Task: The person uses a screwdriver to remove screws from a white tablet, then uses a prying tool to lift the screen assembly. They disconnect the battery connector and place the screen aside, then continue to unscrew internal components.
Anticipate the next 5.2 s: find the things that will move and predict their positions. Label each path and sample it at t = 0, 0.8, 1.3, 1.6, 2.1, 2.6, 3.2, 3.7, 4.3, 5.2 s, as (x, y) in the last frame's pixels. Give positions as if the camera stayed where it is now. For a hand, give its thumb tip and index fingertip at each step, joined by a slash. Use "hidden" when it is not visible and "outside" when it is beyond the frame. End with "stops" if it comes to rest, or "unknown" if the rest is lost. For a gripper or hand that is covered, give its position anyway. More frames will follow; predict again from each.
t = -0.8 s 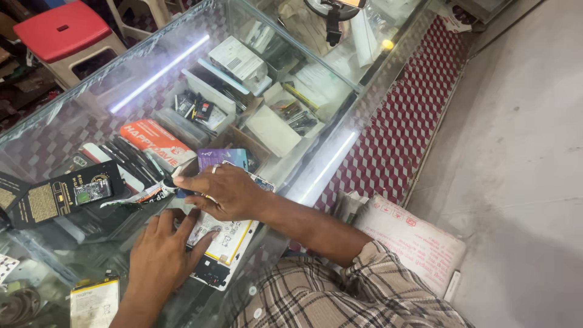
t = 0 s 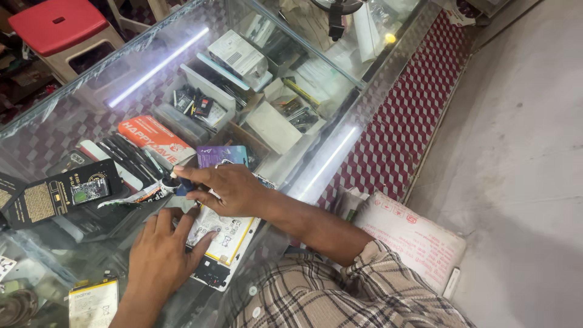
blue-handled screwdriver: (185, 190) (188, 199) (203, 182) (205, 181) (206, 177) (205, 179) (216, 165) (201, 179) (195, 201) (215, 161)
left hand: (212, 236)/(197, 208) (211, 235)/(194, 213) (216, 230)/(199, 208) (217, 231)/(199, 208) (217, 233)/(203, 205) (220, 231)/(200, 202) (213, 233)/(199, 205) (219, 235)/(198, 209) (197, 223)/(191, 213) (201, 217)/(195, 212)
right hand: (189, 200)/(181, 171) (193, 211)/(181, 187) (204, 190)/(196, 164) (206, 186)/(203, 161) (204, 187)/(202, 152) (204, 188)/(204, 158) (210, 172)/(217, 137) (199, 195)/(198, 161) (198, 216)/(175, 178) (221, 167)/(202, 136)

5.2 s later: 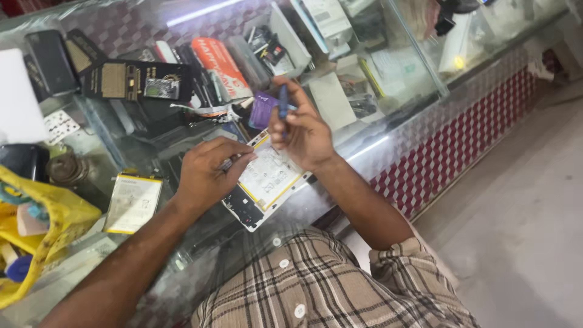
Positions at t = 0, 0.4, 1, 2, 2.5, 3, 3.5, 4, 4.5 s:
blue-handled screwdriver: (283, 109) (294, 105) (277, 127) (322, 143) (369, 135) (348, 144) (347, 146) (346, 149) (353, 155)
left hand: (251, 158)/(248, 151) (250, 149)/(248, 136) (259, 159)/(256, 158) (248, 165)/(245, 148) (258, 178)/(257, 156) stops
right hand: (289, 118)/(279, 79) (303, 111)/(286, 76) (284, 131)/(266, 97) (324, 143)/(312, 131) (361, 132)/(348, 129) (338, 137)/(330, 136) (335, 138)/(327, 137) (332, 139)/(326, 138) (346, 147)/(335, 150)

